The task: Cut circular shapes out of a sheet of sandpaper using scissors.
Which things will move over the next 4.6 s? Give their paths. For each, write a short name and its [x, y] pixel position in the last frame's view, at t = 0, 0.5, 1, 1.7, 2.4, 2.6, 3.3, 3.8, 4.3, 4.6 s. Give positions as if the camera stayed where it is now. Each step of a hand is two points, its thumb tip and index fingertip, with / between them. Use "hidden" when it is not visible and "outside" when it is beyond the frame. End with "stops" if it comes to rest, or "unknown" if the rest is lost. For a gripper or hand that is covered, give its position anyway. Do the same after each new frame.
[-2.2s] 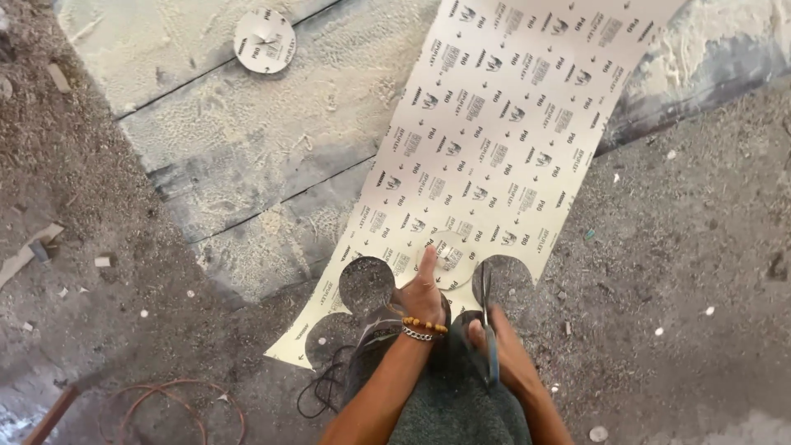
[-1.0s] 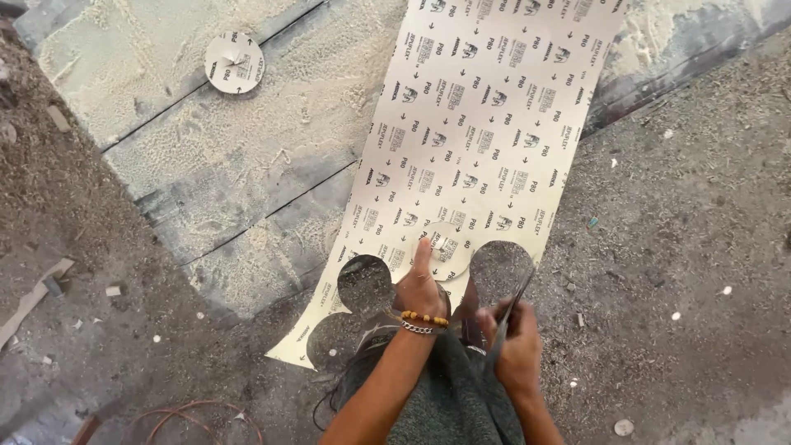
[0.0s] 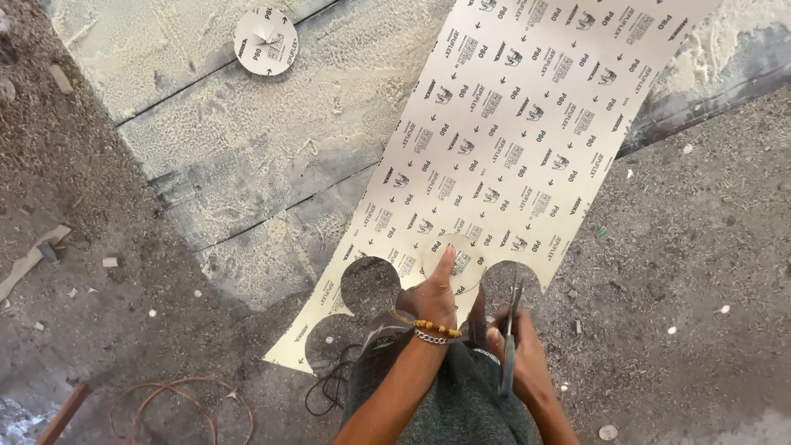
large dark scissors: [510, 325] [485, 307] [482, 306] [484, 306] [488, 298] [489, 295] [490, 288] [547, 308] [529, 256] [538, 256]
long printed sandpaper sheet: [513, 142] [503, 149] [503, 149] [503, 149] [507, 145] [512, 141] [516, 135] [540, 118] [552, 102] [546, 96]
left hand: [450, 252]/[442, 243] [449, 254]/[447, 253] [449, 256]/[446, 251] [444, 257]/[442, 251] [440, 262]/[437, 253] [438, 262]/[432, 252] [439, 263]/[435, 253] [439, 255]/[432, 243] [449, 253]/[439, 244] [449, 256]/[436, 246]
right hand: [492, 325]/[503, 314] [475, 310]/[471, 292] [464, 314]/[470, 298] [463, 319]/[470, 302] [469, 316]/[479, 301] [472, 318]/[482, 301] [477, 316]/[484, 291] [562, 327]/[534, 329] [545, 258]/[529, 281] [563, 257]/[550, 283]

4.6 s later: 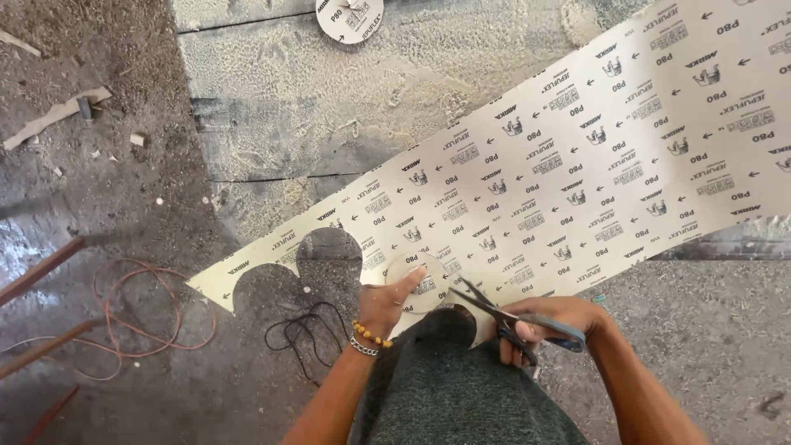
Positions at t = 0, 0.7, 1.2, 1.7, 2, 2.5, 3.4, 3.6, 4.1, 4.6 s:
large dark scissors: [499, 314] [477, 290] [474, 289] [474, 287] [474, 285] [471, 280] [468, 264] [471, 259] [468, 242] [472, 237]
long printed sandpaper sheet: [583, 173] [581, 155] [579, 157] [578, 164] [578, 166] [570, 166] [561, 175] [559, 176] [555, 177] [551, 178]
round sandpaper disc: [417, 283] [429, 281] [433, 281] [432, 283] [432, 282] [431, 284] [428, 278] [426, 271] [426, 257] [428, 254]
left hand: [421, 273]/[415, 258] [435, 269]/[427, 257] [437, 270]/[430, 256] [434, 272]/[429, 259] [434, 270]/[430, 258] [431, 272]/[427, 253] [430, 267]/[427, 245] [427, 258]/[428, 239] [427, 248]/[433, 230] [429, 247]/[435, 233]
right hand: [519, 328]/[498, 341] [485, 297]/[463, 300] [477, 305]/[463, 298] [471, 312]/[467, 296] [473, 313]/[470, 296] [474, 306]/[471, 293] [471, 290]/[475, 276] [472, 285]/[474, 265] [471, 272]/[473, 249] [473, 265]/[475, 246]

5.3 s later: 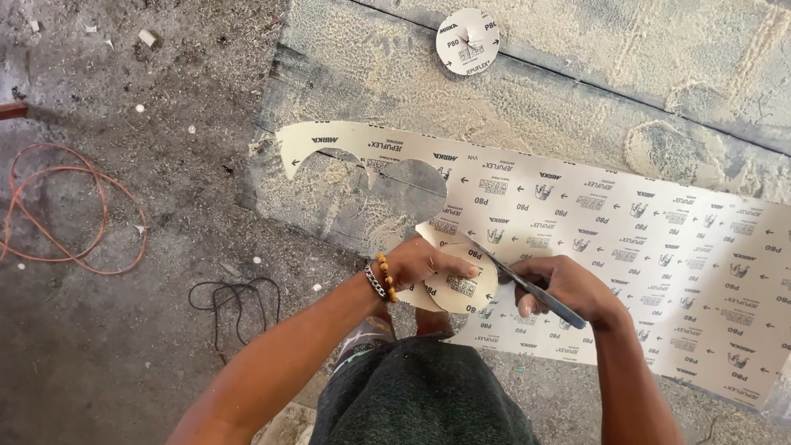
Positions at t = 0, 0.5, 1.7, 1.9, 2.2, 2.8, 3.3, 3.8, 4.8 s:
large dark scissors: [513, 274] [519, 270] [553, 241] [518, 211] [600, 202] [724, 234] [749, 251] [751, 241] [735, 217]
long printed sandpaper sheet: [618, 260] [613, 250] [610, 271] [631, 293] [693, 428] hidden hidden hidden hidden
round sandpaper disc: [463, 278] [464, 278] [460, 246] [464, 236] [515, 226] [584, 218] [657, 249] [659, 248] [659, 243]
left hand: [470, 274]/[468, 262] [472, 274]/[479, 258] [476, 246]/[477, 220] [481, 242]/[489, 216] [407, 227]/[472, 189] [589, 193]/[580, 198] [668, 231]/[653, 212] [682, 230]/[655, 213] [690, 228]/[655, 209]
right hand: [513, 311]/[507, 282] [513, 304]/[513, 277] [516, 249]/[530, 230] [492, 229]/[505, 204] [542, 219]/[562, 199] [703, 267]/[686, 216] outside/[692, 235] outside/[694, 230] [753, 278]/[696, 214]

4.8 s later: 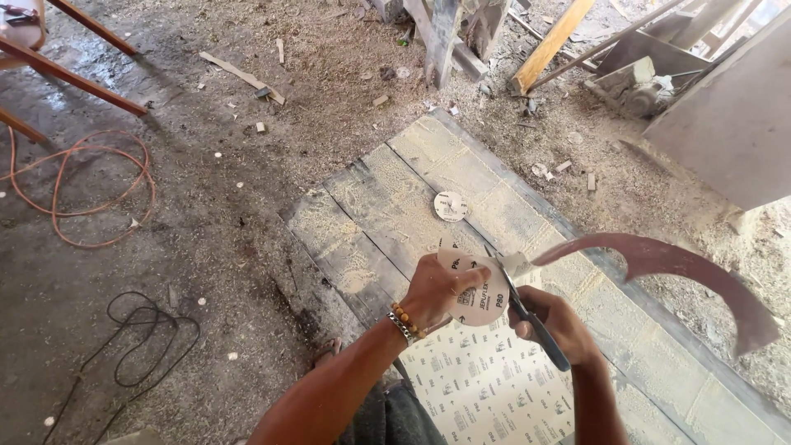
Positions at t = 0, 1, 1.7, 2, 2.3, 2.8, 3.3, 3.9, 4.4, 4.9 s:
large dark scissors: [518, 304] [516, 310] [527, 286] [512, 271] [496, 270] [445, 301] [448, 297] stops
long printed sandpaper sheet: [494, 383] [466, 398] [442, 346] stops
round sandpaper disc: [476, 292] [474, 303] [459, 307] [455, 297] [433, 271] [415, 270] [413, 269] [411, 277] [413, 283] [411, 288]
left hand: [488, 277]/[479, 276] [489, 295]/[482, 289] [477, 308]/[461, 295] [464, 309]/[457, 287] [438, 260]/[436, 255] [419, 259]/[412, 248] [416, 259]/[412, 250] [415, 267]/[414, 255] [417, 276]/[416, 262] [416, 282]/[416, 272]
right hand: [517, 333]/[506, 310] [524, 343]/[516, 330] [496, 311]/[500, 285] [473, 290]/[482, 273] [466, 282]/[476, 268] [433, 316]/[434, 305] [430, 319]/[442, 314] [437, 323]/[449, 312] stops

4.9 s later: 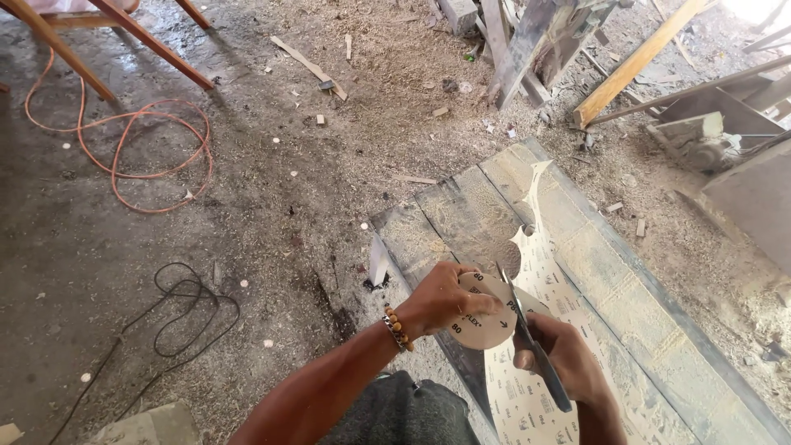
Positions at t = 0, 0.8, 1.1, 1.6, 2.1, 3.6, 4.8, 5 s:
large dark scissors: [524, 325] [516, 328] [512, 294] [455, 335] [454, 332] [485, 335] [501, 333] [502, 334]
round sandpaper disc: [481, 311] [462, 320] [463, 309] [444, 279] [440, 282] [445, 259] stops
round sandpaper disc: hidden hidden hidden hidden hidden [427, 242] [492, 275] [492, 270]
left hand: [497, 309]/[492, 297] [478, 326]/[473, 310] [463, 294]/[466, 294] [428, 266]/[442, 267] [425, 269]/[434, 266] [412, 228]/[420, 232] [479, 266]/[483, 269] [478, 261]/[482, 266]
right hand: [516, 355]/[514, 342] [503, 360]/[497, 343] [483, 309]/[488, 299] [459, 350]/[437, 349] [467, 337]/[435, 348] [469, 331]/[461, 337] [499, 354]/[478, 337] [503, 353]/[480, 335]

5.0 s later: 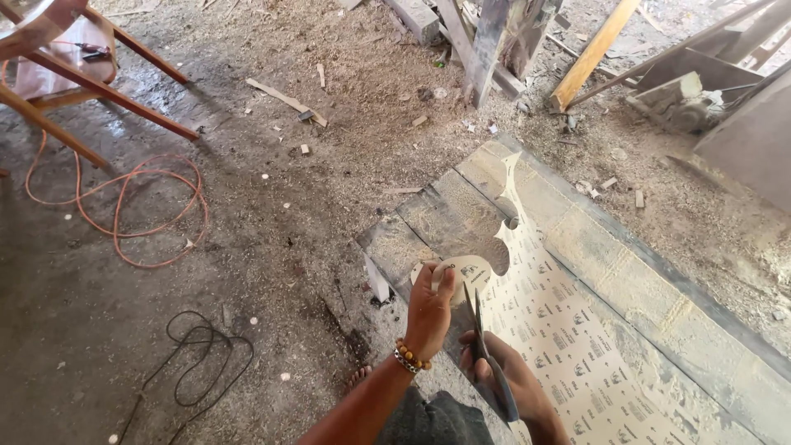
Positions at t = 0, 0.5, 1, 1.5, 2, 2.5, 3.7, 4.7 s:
large dark scissors: [480, 340] [478, 339] [481, 337] [482, 341] [482, 339] [490, 355] [477, 336] [479, 335]
round sandpaper disc: [463, 278] [468, 285] [473, 283] [476, 288] [476, 289] [442, 268] [468, 275] [472, 284]
left hand: [448, 272]/[454, 275] [455, 272]/[460, 283] [457, 269]/[467, 271] [463, 278]/[468, 274] [462, 276]/[470, 279] [437, 258]/[427, 254] [455, 269]/[457, 269] [458, 273]/[460, 268]
right hand: [479, 358]/[462, 344] [471, 363]/[462, 356] [472, 368]/[465, 360] [475, 367]/[467, 359] [466, 370]/[466, 365] [468, 396]/[467, 364] [466, 357]/[461, 351] [471, 360]/[464, 353]

